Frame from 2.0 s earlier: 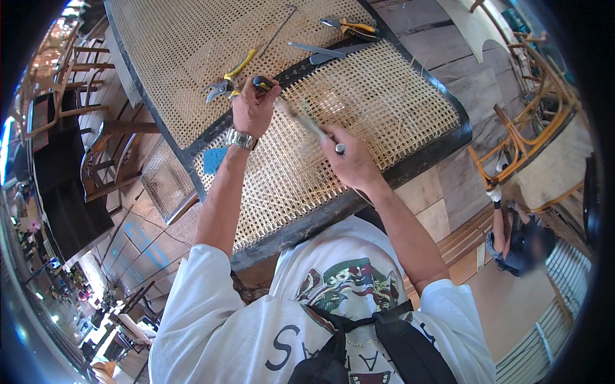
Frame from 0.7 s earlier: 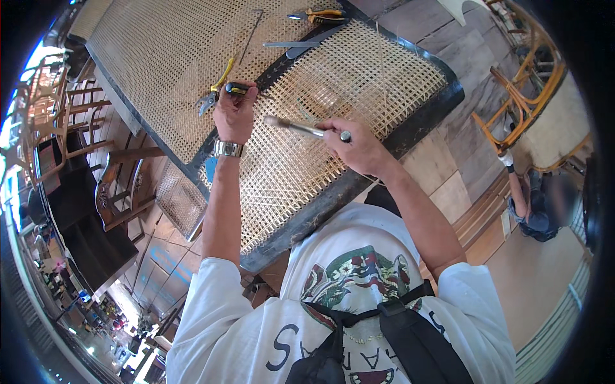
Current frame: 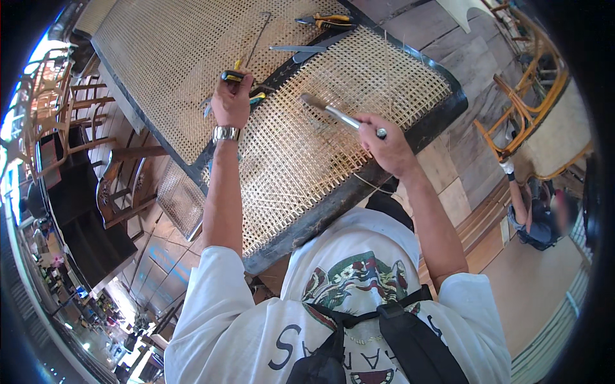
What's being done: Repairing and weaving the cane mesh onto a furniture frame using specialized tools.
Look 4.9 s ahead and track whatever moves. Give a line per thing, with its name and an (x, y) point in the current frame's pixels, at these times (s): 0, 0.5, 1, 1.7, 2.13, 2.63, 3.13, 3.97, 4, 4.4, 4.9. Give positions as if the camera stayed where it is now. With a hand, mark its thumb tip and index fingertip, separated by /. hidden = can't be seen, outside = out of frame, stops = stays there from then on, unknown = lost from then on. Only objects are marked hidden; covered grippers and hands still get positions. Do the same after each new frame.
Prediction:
black and yellow screwdriver: (234, 77) (255, 72) (235, 77) (236, 77) (251, 78) (266, 76) (263, 78) (263, 78) (263, 79) (265, 79) (269, 78)
metal-handled hammer: (340, 115) (340, 88) (359, 74) (351, 79) (335, 81) (317, 88) (322, 86) (333, 75) (334, 75) (338, 78) (347, 81)
left hand: (248, 77)/(243, 77) (268, 72)/(259, 72) (251, 79)/(248, 83) (260, 82)/(256, 81) (265, 75)/(255, 77) (278, 76)/(266, 78) (278, 79)/(266, 81) (277, 79)/(267, 79) (278, 79)/(268, 79) (280, 80)/(269, 80) (283, 79)/(274, 80)
right hand: (360, 126)/(351, 123) (358, 100)/(352, 97) (377, 88)/(369, 81) (373, 87)/(362, 86) (355, 87)/(346, 86) (337, 89)/(330, 88) (345, 88)/(336, 88) (354, 83)/(344, 79) (353, 83)/(344, 80) (357, 88)/(346, 87) (367, 89)/(356, 92)

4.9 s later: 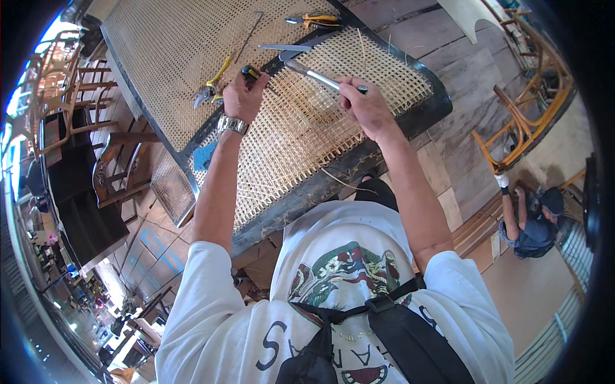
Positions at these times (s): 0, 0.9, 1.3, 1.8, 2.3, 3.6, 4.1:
black and yellow screwdriver: (253, 74) (249, 69) (247, 69) (251, 67) (254, 75) (268, 80) (271, 83)
metal-handled hammer: (323, 79) (326, 83) (326, 84) (332, 84) (334, 87) (339, 95) (346, 97)
left hand: (265, 75)/(257, 76) (264, 72)/(254, 72) (263, 70)/(257, 73) (266, 73)/(259, 71) (270, 78)/(262, 76) (280, 86)/(271, 83) (284, 90)/(273, 86)
right hand: (341, 87)/(332, 89) (346, 92)/(335, 92) (343, 94)/(333, 92) (350, 93)/(341, 88) (356, 98)/(344, 94) (360, 107)/(348, 100) (365, 109)/(355, 103)

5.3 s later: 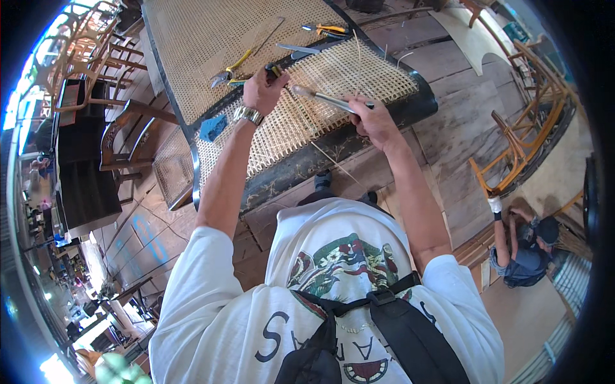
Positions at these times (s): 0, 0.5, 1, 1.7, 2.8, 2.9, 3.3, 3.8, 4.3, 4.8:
black and yellow screwdriver: (275, 72) (274, 75) (276, 77) (285, 75) (285, 78) (278, 79) (285, 81) stops
metal-handled hammer: (332, 101) (342, 91) (352, 94) (351, 97) (349, 99) (343, 113) (354, 96) (357, 103) (352, 117) (362, 114)
left hand: (289, 77)/(278, 76) (290, 81)/(280, 78) (290, 82)/(280, 79) (298, 83)/(283, 81) (298, 86)/(283, 83) (294, 86)/(280, 83) (300, 88)/(285, 85) (297, 89)/(284, 86) (297, 90)/(284, 87) (301, 93)/(290, 88)
right hand: (351, 104)/(342, 102) (360, 100)/(350, 97) (373, 103)/(362, 98) (371, 104)/(362, 102) (368, 110)/(359, 106) (367, 115)/(357, 112) (375, 108)/(365, 105) (381, 112)/(372, 108) (375, 121)/(364, 120) (384, 126)/(372, 123)

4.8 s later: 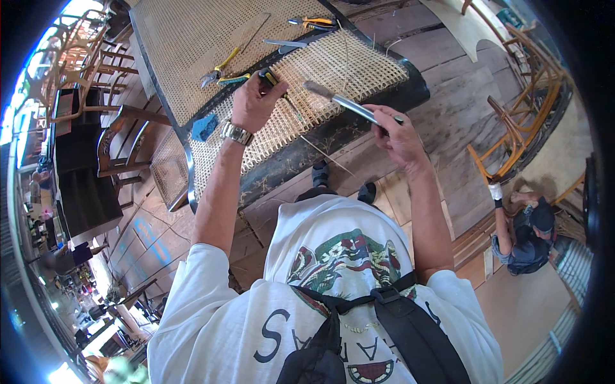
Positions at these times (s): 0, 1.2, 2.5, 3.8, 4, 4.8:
black and yellow screwdriver: (270, 79) (280, 88) (280, 91) (274, 97) (277, 98) (257, 97)
metal-handled hammer: (350, 105) (356, 104) (360, 116) (365, 124) (364, 124) (378, 130)
left hand: (287, 88)/(277, 83) (294, 97)/(282, 93) (295, 98)/(281, 93) (291, 104)/(279, 100) (293, 106)/(281, 101) (270, 98)/(265, 96)
right hand: (373, 116)/(361, 113) (380, 117)/(369, 112) (386, 127)/(374, 122) (393, 144)/(381, 134) (388, 148)/(377, 137) (404, 153)/(394, 141)

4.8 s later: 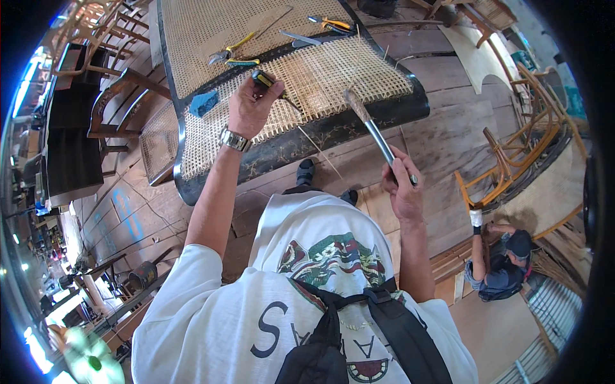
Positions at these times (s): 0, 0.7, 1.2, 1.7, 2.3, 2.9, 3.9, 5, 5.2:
black and yellow screwdriver: (265, 81) (280, 82) (261, 69) (270, 72) (272, 71) (290, 76) (277, 70) (277, 57) (286, 64)
metal-handled hammer: (376, 134) (356, 120) (353, 116) (316, 141) (330, 132) (356, 114) (345, 108) (342, 103) (345, 98)
left hand: (278, 85)/(273, 82) (294, 90)/(283, 86) (273, 71)/(266, 70) (285, 78)/(275, 74) (287, 75)/(277, 73) (301, 84)/(290, 79) (293, 77)/(282, 73) (287, 64)/(277, 62) (296, 73)/(284, 68)
right hand: (397, 161)/(388, 148) (375, 142)/(366, 132) (371, 134)/(363, 126) (343, 149)/(333, 145) (356, 142)/(346, 137) (379, 132)/(368, 126) (366, 125)/(356, 118) (360, 120)/(352, 114) (356, 118)/(349, 112)

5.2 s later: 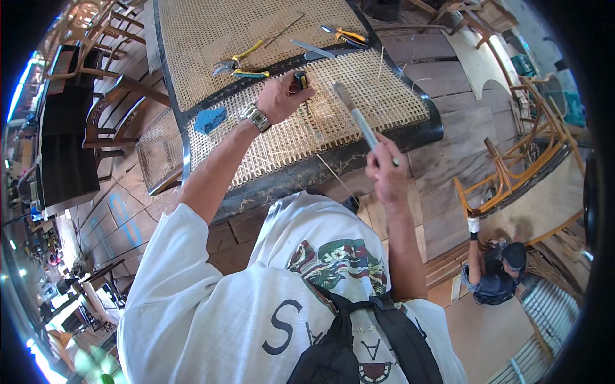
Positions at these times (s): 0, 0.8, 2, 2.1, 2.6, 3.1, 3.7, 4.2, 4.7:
black and yellow screwdriver: (301, 82) (296, 78) (290, 68) (292, 73) (286, 64) (289, 65) (286, 61) (293, 67) (287, 60)
metal-handled hammer: (363, 124) (373, 110) (357, 111) (353, 111) (353, 110) (345, 113) (355, 107) (337, 111) (334, 110)
left hand: (312, 93)/(297, 86) (308, 88)/(295, 83) (302, 77)/(291, 72) (304, 82)/(291, 76) (299, 74)/(290, 69) (301, 75)/(290, 71) (297, 68)/(287, 64) (302, 75)/(292, 69) (299, 70)/(290, 65)
right hand: (375, 146)/(366, 138) (389, 132)/(382, 123) (372, 128)/(365, 121) (368, 130)/(361, 123) (368, 127)/(361, 121) (360, 130)/(353, 123) (370, 122)/(362, 117) (357, 123)/(350, 118) (354, 120)/(347, 115)

